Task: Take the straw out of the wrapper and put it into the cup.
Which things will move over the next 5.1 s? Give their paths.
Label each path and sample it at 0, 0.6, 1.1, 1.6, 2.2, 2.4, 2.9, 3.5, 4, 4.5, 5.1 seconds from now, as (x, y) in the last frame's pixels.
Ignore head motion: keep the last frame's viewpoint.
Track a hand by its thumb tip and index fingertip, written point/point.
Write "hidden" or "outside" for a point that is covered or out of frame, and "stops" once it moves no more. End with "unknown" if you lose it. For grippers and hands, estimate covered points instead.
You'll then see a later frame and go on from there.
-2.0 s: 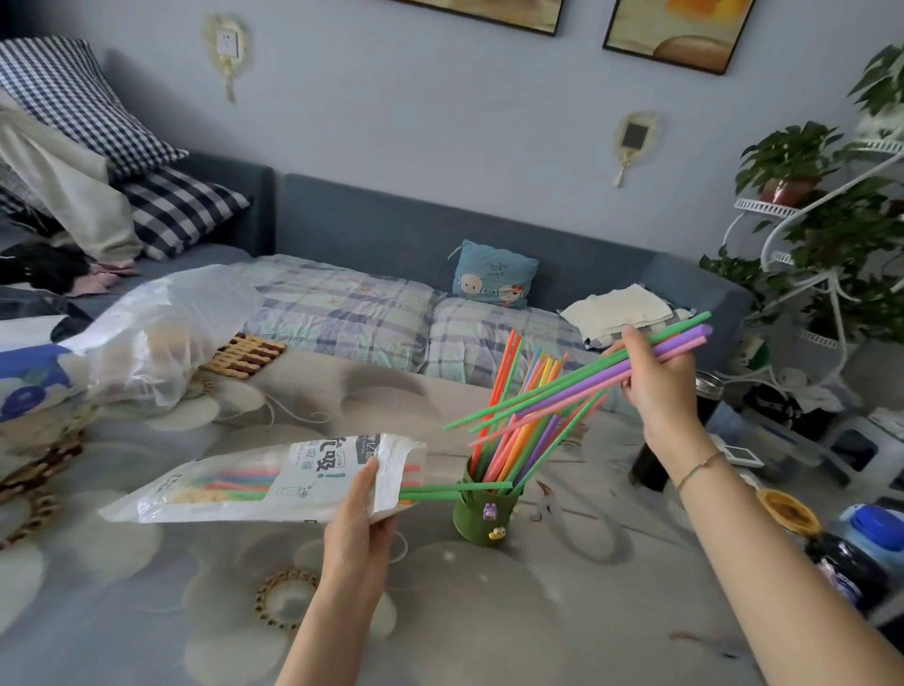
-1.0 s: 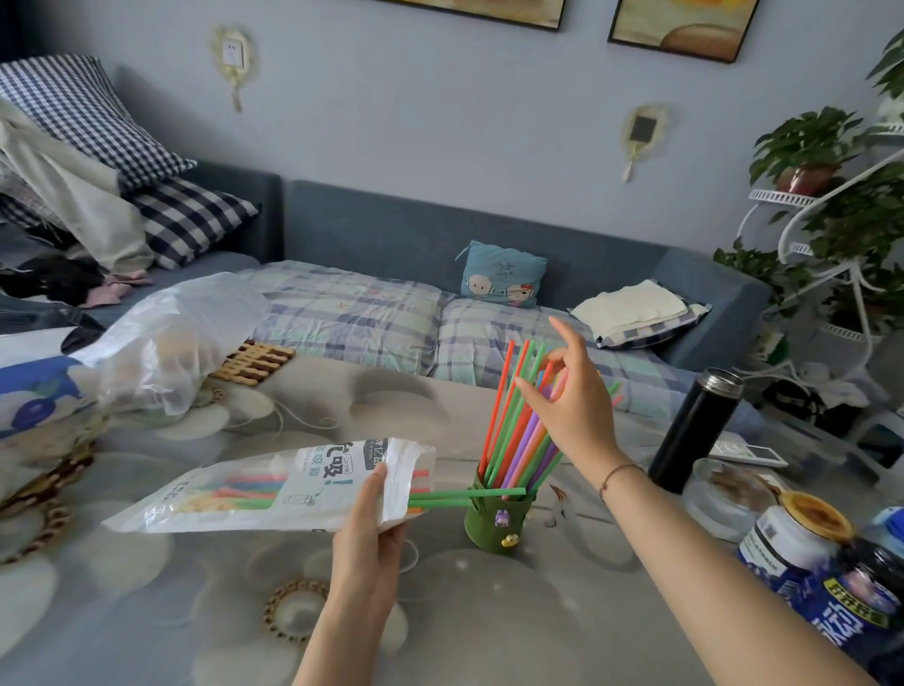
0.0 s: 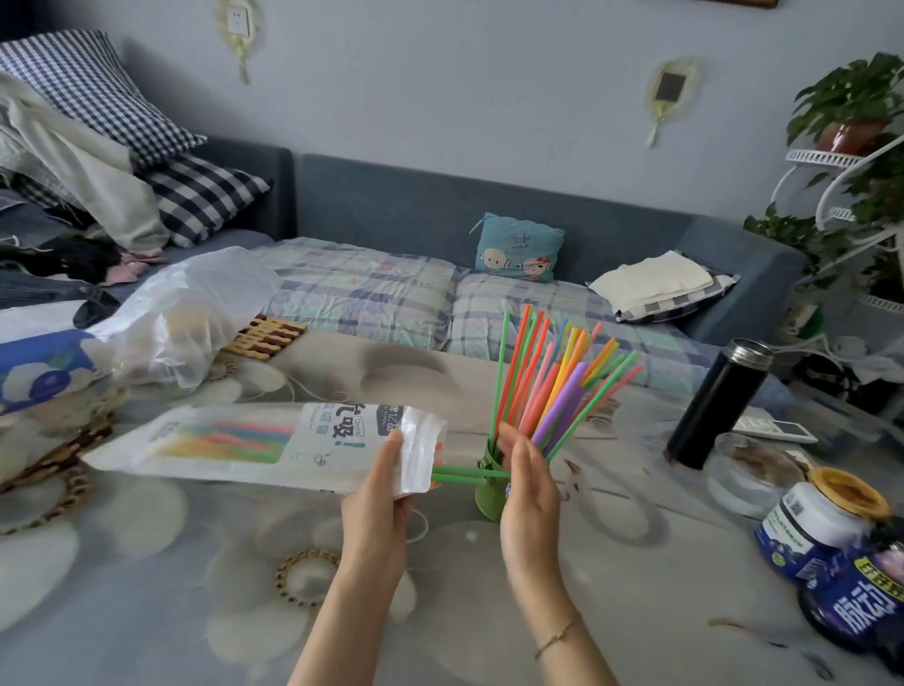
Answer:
white plastic straw wrapper: (275, 446) (316, 376) (294, 443) (304, 452) (298, 453) (297, 452) (279, 461) (281, 457) stops
bunch of pink, red, green and blue straws: hidden (378, 417) (403, 463) (453, 470) (546, 454) (559, 447) (657, 367) (624, 329) (550, 359) (550, 363) (544, 383)
left hand: (402, 436)/(402, 430) (451, 453)/(435, 430) (409, 443)/(412, 437) (405, 445)/(417, 438) (396, 440)/(408, 433) (400, 442)/(413, 435) (388, 441)/(397, 435) (392, 442)/(402, 436) stops
right hand: (517, 445)/(499, 427) (510, 472)/(488, 458) (507, 456)/(498, 459) (528, 444)/(524, 464) (566, 411)/(549, 442) (532, 412)/(526, 440) (632, 336)/(631, 367) (602, 302)/(608, 337) (519, 351)/(533, 362) (528, 330)/(559, 296) (538, 314)/(574, 263)

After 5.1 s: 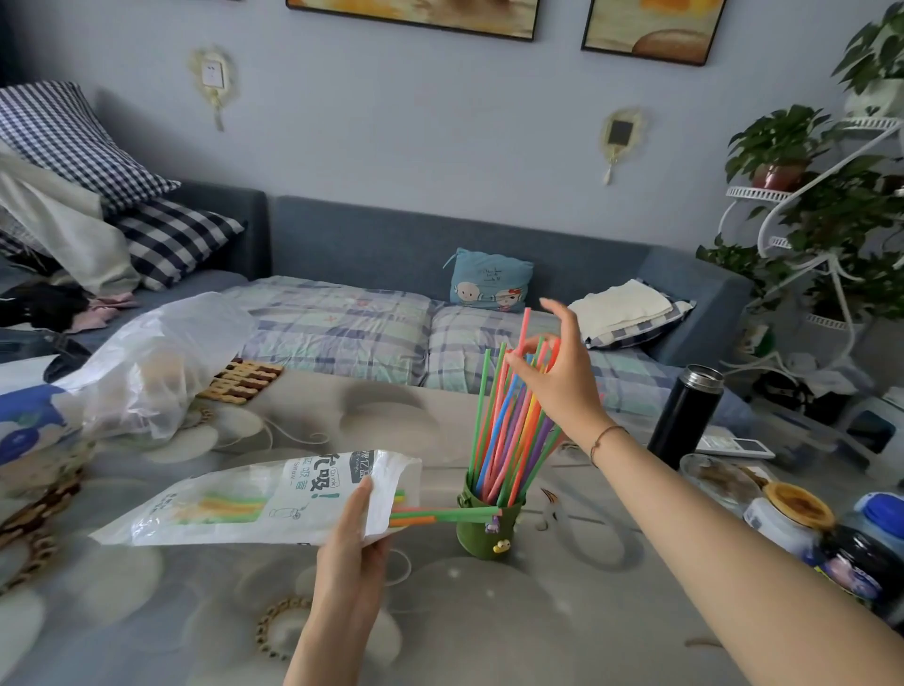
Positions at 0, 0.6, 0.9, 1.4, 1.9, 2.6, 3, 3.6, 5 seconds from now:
white plastic straw wrapper: (268, 502) (267, 502) (266, 503) (264, 507) (264, 507) (256, 486) (316, 408) (261, 497) (265, 496)
bunch of green, yellow and pink straws: hidden hidden hidden hidden hidden hidden (369, 458) (420, 493) (523, 431)
bunch of green and orange straws: hidden hidden hidden hidden hidden hidden hidden (374, 521) (355, 512)
left hand: (374, 482)/(386, 474) (373, 482)/(382, 476) (372, 481)/(380, 474) (367, 481)/(381, 474) (363, 479)/(374, 470) (385, 480)/(377, 469) (439, 492)/(424, 473) (369, 478)/(382, 468) (370, 477)/(379, 469)
right hand: (507, 352)/(537, 304) (502, 349)/(502, 324) (511, 350)/(537, 306) (449, 445)/(528, 402) (482, 429)/(498, 418) (521, 499)/(498, 487) (485, 517)/(464, 503) (518, 475)/(520, 486) (495, 402)/(524, 423)

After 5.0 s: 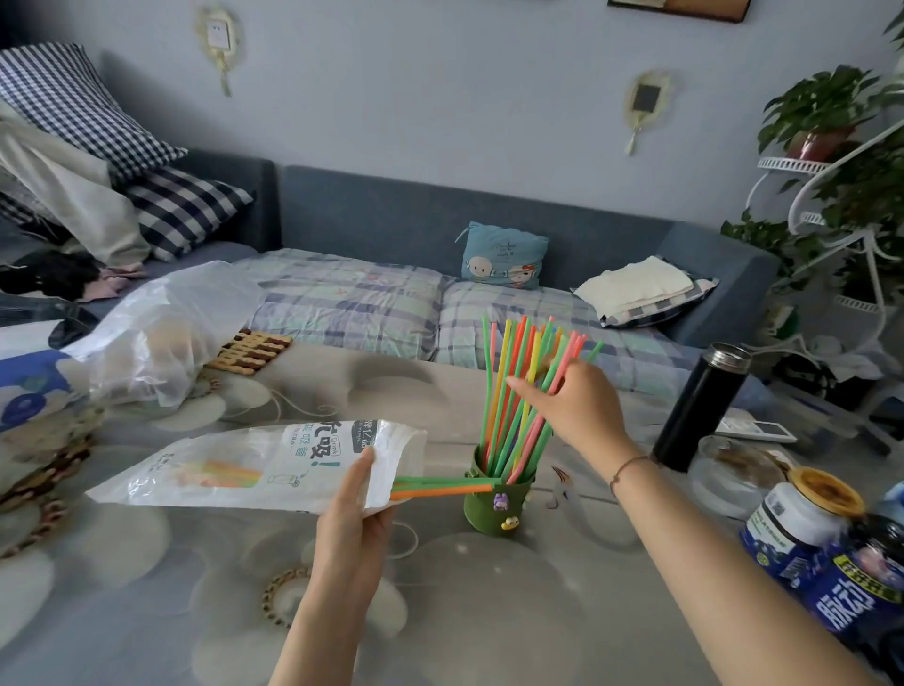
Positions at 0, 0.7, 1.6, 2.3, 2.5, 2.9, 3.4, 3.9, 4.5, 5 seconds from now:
white plastic straw wrapper: (268, 467) (262, 472) (272, 476) (271, 475) (268, 475) (268, 475) (262, 474) (266, 396) (409, 366) (246, 375)
bunch of green, yellow and pink straws: (537, 407) (500, 409) hidden hidden hidden hidden hidden hidden hidden hidden
bunch of green and orange straws: (360, 485) (355, 484) (504, 455) (541, 391) (530, 395) (526, 413) stops
bunch of orange and yellow straws: hidden hidden hidden (335, 486) (331, 485) (332, 486) (329, 486) (302, 432) (421, 429) (354, 473)
left hand: (376, 451)/(385, 443) (375, 450)/(382, 442) (389, 454)/(397, 450) (382, 454)/(384, 453) (380, 453)/(384, 451) (379, 456)/(383, 454) (378, 455)/(377, 450) (401, 461)/(381, 446) (420, 469)/(401, 443) (351, 446)/(330, 439)
right hand: (507, 376)/(538, 399) (533, 381)/(532, 368) (515, 419)/(498, 450) (510, 371)/(529, 404) (514, 360)/(538, 353) (509, 321)/(520, 276) (495, 336)/(492, 306) (475, 484)/(448, 477) (422, 511)/(406, 505) (420, 507)/(428, 514)

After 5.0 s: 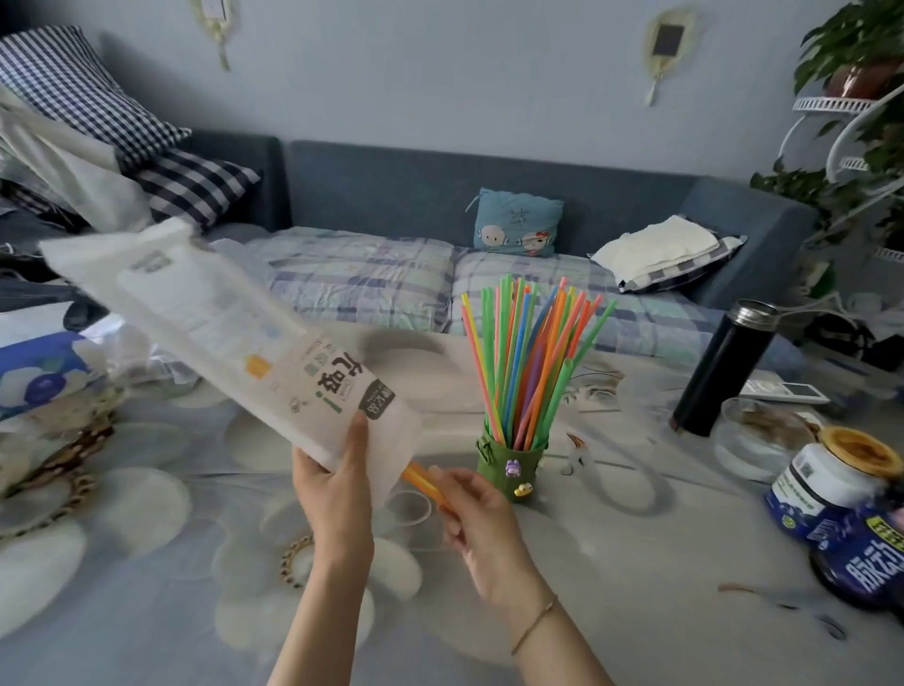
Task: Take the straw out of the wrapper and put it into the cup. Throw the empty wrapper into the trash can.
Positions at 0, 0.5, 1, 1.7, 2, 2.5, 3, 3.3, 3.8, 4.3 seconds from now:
white plastic straw wrapper: (247, 347) (306, 433) (306, 439) (311, 432) (311, 430) (338, 429) (346, 491) (302, 602) hidden hidden
bunch of orange and yellow straws: (360, 441) (489, 450) (635, 299) (531, 374) (534, 362) stops
left hand: (357, 415)/(336, 408) (385, 434)/(391, 433) (384, 440)/(387, 439) (384, 434)/(388, 434) (387, 433)/(391, 432) (381, 445)/(397, 437) (357, 504)/(406, 479) (71, 420)/(229, 330) unknown
right hand: (430, 474)/(438, 481) (529, 421)/(495, 440) (628, 259)/(597, 308) (512, 298)/(549, 215) (496, 307)/(503, 270) (479, 441)/(458, 390) (469, 514)/(459, 482) (478, 518)/(514, 566) outside outside

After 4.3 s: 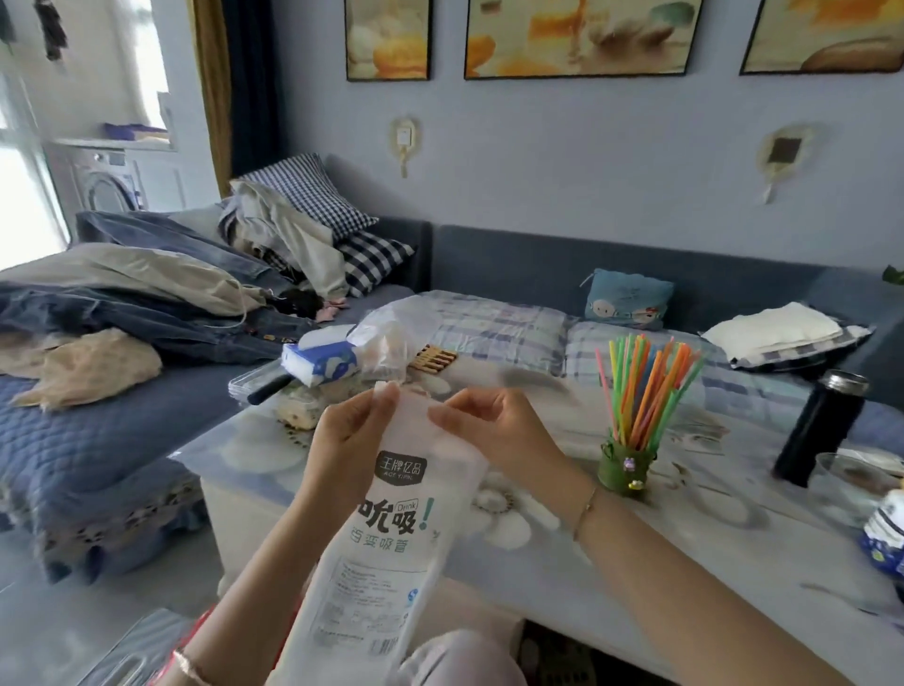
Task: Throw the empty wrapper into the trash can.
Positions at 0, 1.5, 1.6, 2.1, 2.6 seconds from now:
white plastic straw wrapper: (384, 537) (333, 467) (324, 476) (218, 639) (259, 664)
left hand: (393, 382)/(414, 417) (298, 490)/(289, 502) (297, 510)/(260, 504) (212, 685)/outside outside
right hand: (429, 413)/(430, 419) (364, 483)/(362, 495) (345, 508)/(354, 492) (384, 535)/(393, 504) (384, 537)/(392, 505)

